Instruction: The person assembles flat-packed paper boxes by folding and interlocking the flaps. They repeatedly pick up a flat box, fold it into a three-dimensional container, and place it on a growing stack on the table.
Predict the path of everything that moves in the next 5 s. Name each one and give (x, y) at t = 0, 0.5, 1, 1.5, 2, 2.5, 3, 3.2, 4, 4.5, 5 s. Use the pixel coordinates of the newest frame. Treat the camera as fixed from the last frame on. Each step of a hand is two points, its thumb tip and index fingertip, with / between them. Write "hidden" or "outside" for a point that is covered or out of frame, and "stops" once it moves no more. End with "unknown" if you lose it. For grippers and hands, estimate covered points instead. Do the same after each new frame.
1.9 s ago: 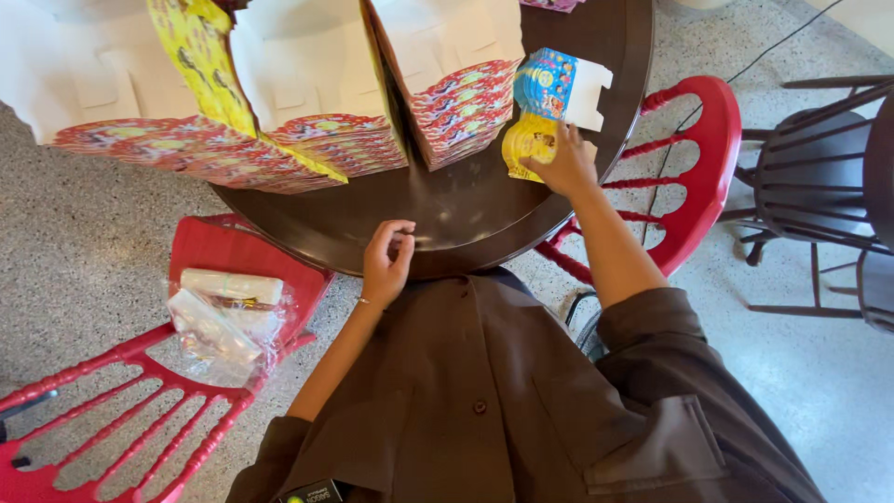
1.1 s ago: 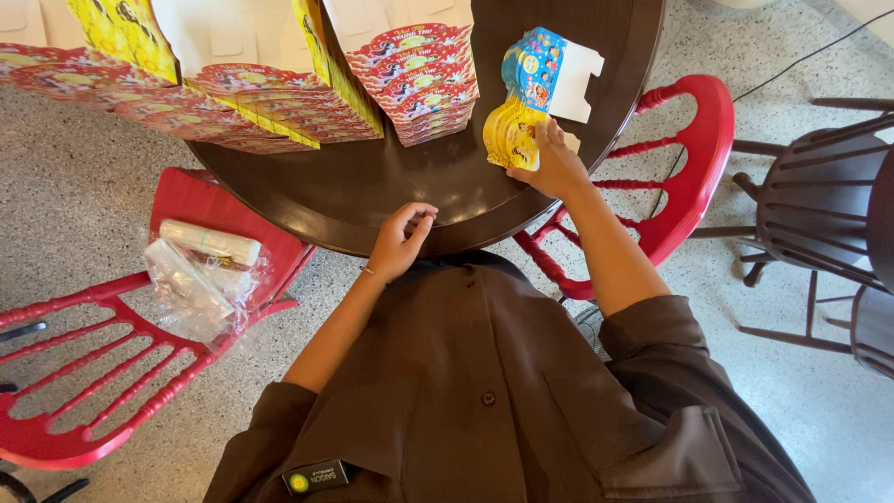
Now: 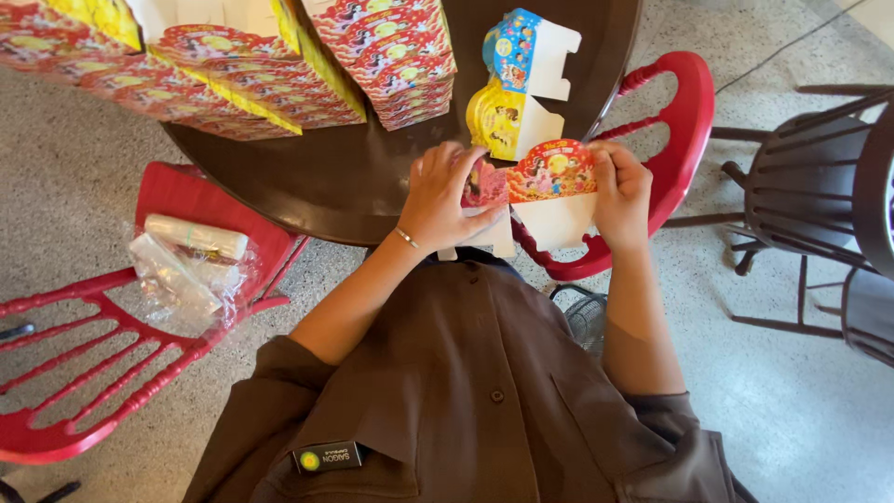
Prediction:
colorful printed paper box: (520, 193) (455, 203) (413, 210) (373, 259) (371, 253) (343, 189) (361, 196) (362, 201) (358, 199) (381, 204) (377, 208)
left hand: (502, 209)/(483, 151) (442, 228)/(403, 206) (397, 237)/(376, 196) (343, 300)/(337, 236) (323, 284)/(336, 270) (329, 233)/(318, 198) (334, 195)/(312, 179) (342, 206)/(327, 161) (346, 207)/(335, 196) (370, 179)/(370, 176) (360, 188)/(362, 183)
right hand: (598, 154)/(585, 153) (467, 258)/(445, 217) (403, 247)/(399, 227) (418, 244)/(396, 220) (412, 241)/(416, 221) (388, 193)/(415, 151) (407, 210)/(408, 174) (399, 204)/(386, 161) (378, 191)/(376, 180) (378, 179)/(376, 168) (395, 209)/(406, 176)

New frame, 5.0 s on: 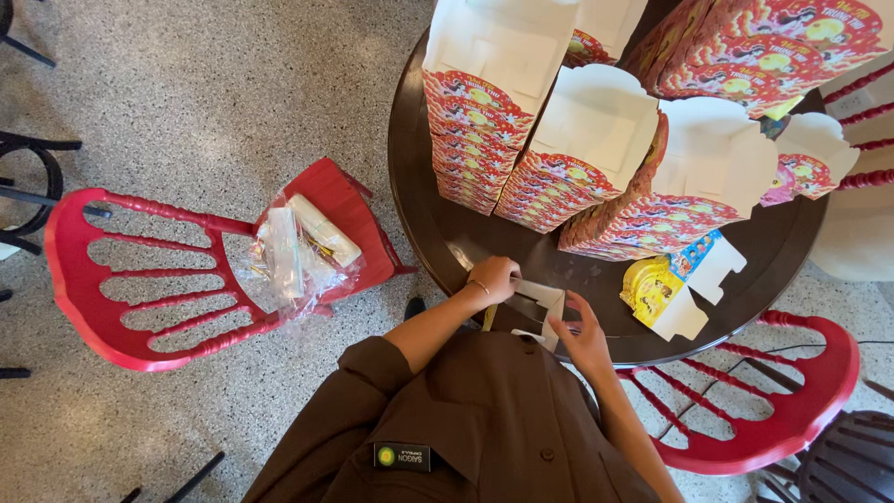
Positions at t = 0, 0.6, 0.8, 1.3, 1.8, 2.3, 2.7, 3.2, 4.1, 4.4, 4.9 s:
colorful printed paper box: (528, 310) (534, 303) (543, 306) (534, 301) stops
left hand: (517, 284)/(518, 280) (518, 322)/(504, 276) (525, 305)/(515, 275) (495, 286)/(507, 275) (513, 298)/(507, 272) (521, 302)/(517, 270) (519, 290)/(507, 266) (522, 304)/(515, 266) (530, 304)/(508, 262) (520, 294)/(510, 262) (519, 280)/(512, 259)
right hand: (553, 322)/(570, 299) (544, 320)/(569, 319) (542, 326)/(566, 318) (554, 307)/(563, 315) (547, 313)/(573, 323) (537, 317)/(568, 309) (516, 330)/(588, 281) (544, 306)/(583, 277) (558, 302)/(569, 322) stops

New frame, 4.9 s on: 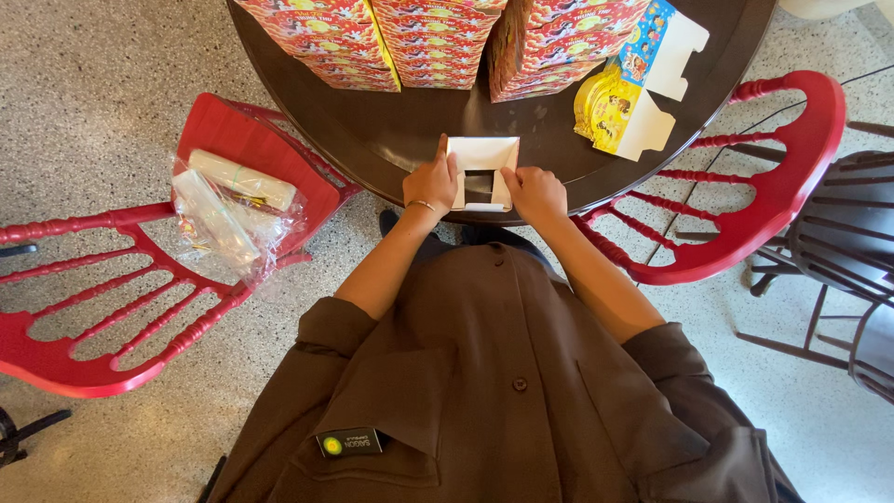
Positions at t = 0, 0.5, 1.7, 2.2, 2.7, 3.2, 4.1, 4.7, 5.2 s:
colorful printed paper box: (482, 173) (480, 173) (492, 180) (490, 180) (503, 183) (488, 206) (484, 213) (488, 223) (478, 221)
left hand: (455, 158)/(442, 135) (460, 166)/(440, 139) (472, 224)/(470, 143) (474, 220)/(471, 146) (481, 194)/(465, 153) (458, 168)/(465, 174) (455, 191)/(464, 166) (469, 190)/(471, 188) (457, 187)/(463, 183)
right hand: (502, 172)/(517, 191) (510, 173)/(517, 189) (506, 184)/(524, 179) (502, 185)/(514, 175) (522, 179)/(543, 151) (514, 190)/(517, 157) (498, 199)/(511, 156) (509, 201)/(514, 163) (497, 230)/(518, 181)

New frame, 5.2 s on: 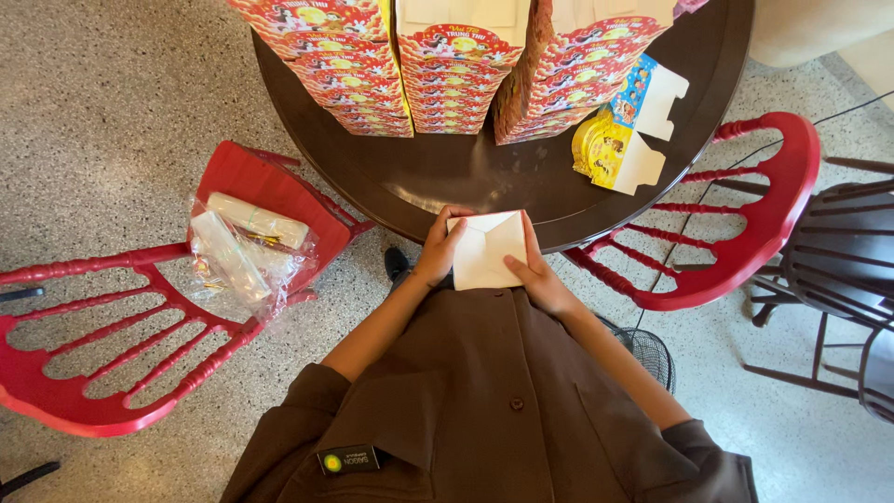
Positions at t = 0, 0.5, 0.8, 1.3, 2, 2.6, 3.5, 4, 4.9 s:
colorful printed paper box: (487, 250) (509, 155) outside outside outside outside hidden hidden hidden
colorful printed paper box: (630, 129) (630, 129) (630, 129) (630, 129) (630, 129) (630, 129) (731, 194) (627, 207) (532, 200)
left hand: (467, 219)/(472, 215) (388, 169)/(378, 120) (319, 30)/outside outside (286, 82)/(212, 38) (500, 220)/(505, 202) (608, 191)/(622, 147) (583, 247)/(561, 199) (486, 221)/(486, 156)
right hand: (507, 258)/(523, 213) (569, 169)/(564, 124) outside outside outside (578, 183)/(626, 131) (768, 193)/(752, 197) (666, 160)/(640, 157) (558, 222)/(556, 222)

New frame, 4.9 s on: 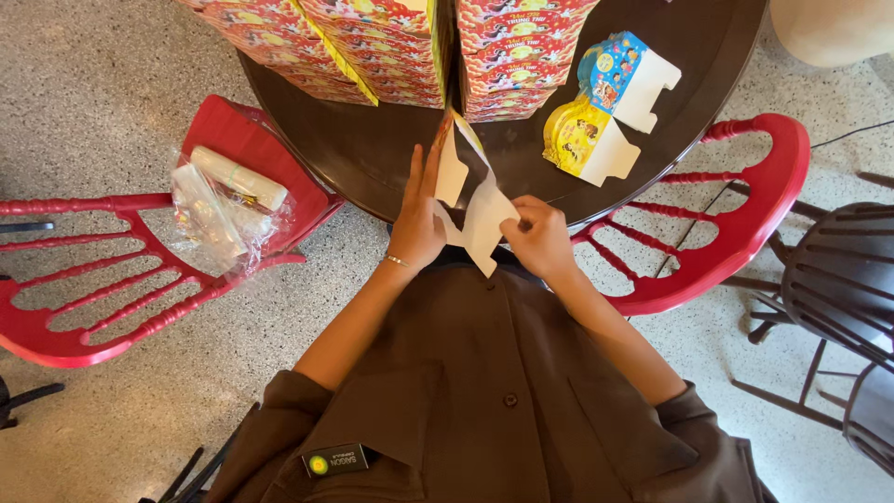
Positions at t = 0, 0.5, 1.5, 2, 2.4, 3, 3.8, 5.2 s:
colorful printed paper box: (471, 196) (461, 254) (454, 192) (424, 201) (423, 206) (433, 214) (441, 204) (435, 186)
left hand: (432, 212)/(432, 145) (412, 280)/(421, 249) (405, 232)/(407, 199) (395, 176)/(392, 157) (378, 188)/(388, 177) (385, 206)/(401, 201) (395, 195)/(401, 177) (408, 203)/(386, 172)
right hand: (506, 219)/(506, 219) (501, 262)/(504, 212) (443, 205)/(465, 162) (452, 210)/(447, 180) (454, 200)/(441, 194) (464, 219)/(453, 211) (437, 199)/(448, 182) (431, 209)/(461, 170)

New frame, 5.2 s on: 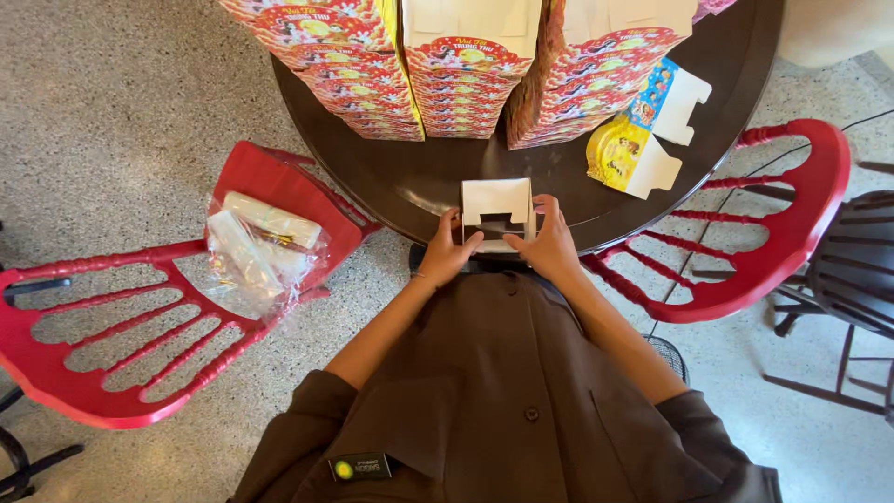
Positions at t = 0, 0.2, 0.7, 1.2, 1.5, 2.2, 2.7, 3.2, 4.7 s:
colorful printed paper box: (497, 214) (501, 204) (499, 204) (498, 204) (498, 203) (502, 220) (494, 230) (498, 242) (480, 249)
left hand: (482, 233)/(456, 203) (486, 235)/(459, 215) (484, 217)/(461, 225) (480, 207)/(457, 226) (467, 191)/(465, 217) (485, 209)/(468, 196) (497, 206)/(488, 185) (490, 223)/(497, 204) (457, 230)/(473, 210)
right hand: (508, 238)/(537, 199) (511, 237)/(535, 222) (520, 215)/(531, 225) (519, 214)/(532, 232) (531, 209)/(538, 225) (517, 228)/(530, 229) (506, 236)/(521, 227) (509, 239)/(516, 231) (491, 245)/(509, 202)

